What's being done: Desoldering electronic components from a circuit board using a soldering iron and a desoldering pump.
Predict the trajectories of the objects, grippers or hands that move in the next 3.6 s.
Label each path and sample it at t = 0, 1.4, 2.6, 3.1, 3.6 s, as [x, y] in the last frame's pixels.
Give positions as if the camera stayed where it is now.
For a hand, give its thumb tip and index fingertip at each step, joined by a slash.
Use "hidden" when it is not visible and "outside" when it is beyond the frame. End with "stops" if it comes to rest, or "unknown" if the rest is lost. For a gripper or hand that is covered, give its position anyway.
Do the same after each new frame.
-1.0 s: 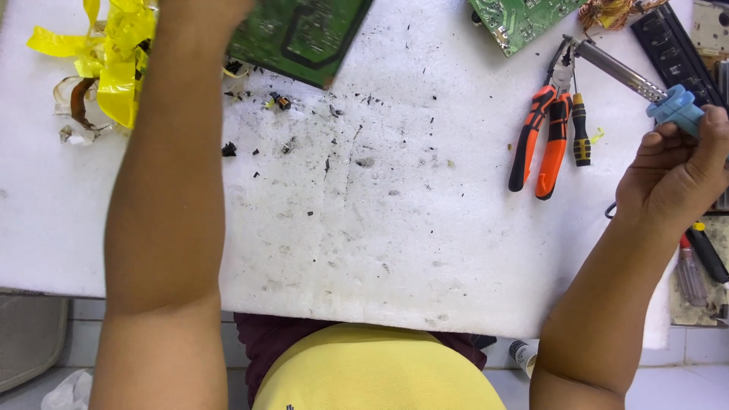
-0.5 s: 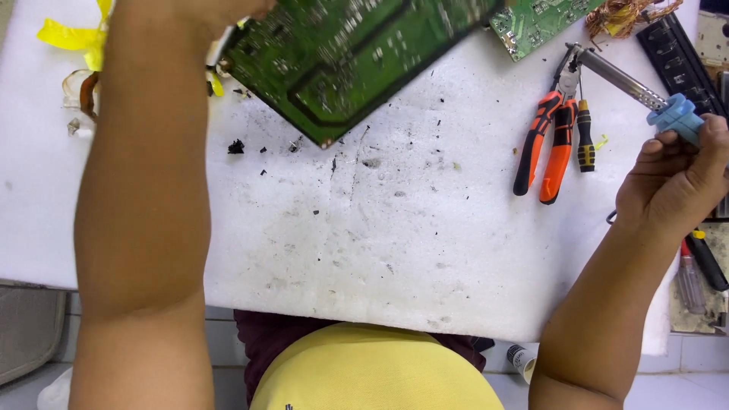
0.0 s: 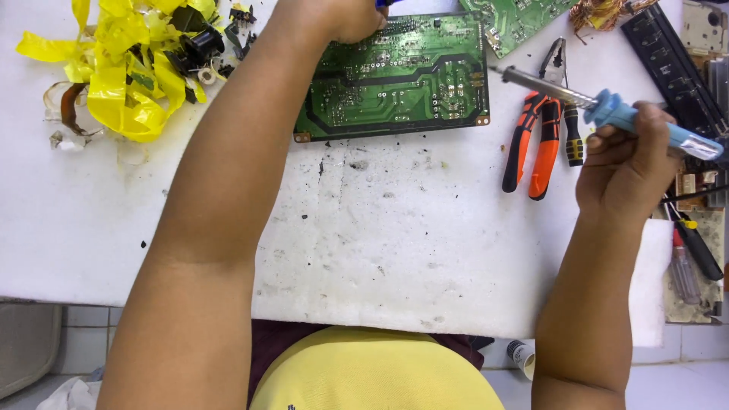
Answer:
soldering iron with light blue handle: [604, 108] [570, 124] [555, 129] stops
blue and silver desoldering pump: [383, 3] [316, 102] [317, 106] [342, 33] [353, 25]
left hand: [378, 19]/[376, 20] [356, 147]/[346, 85] [355, 145]/[345, 80] [377, 66]/[364, 37] [383, 26]/[378, 2]
right hand: [646, 108]/[643, 115] [597, 110]/[595, 122] [575, 120]/[580, 122] stops

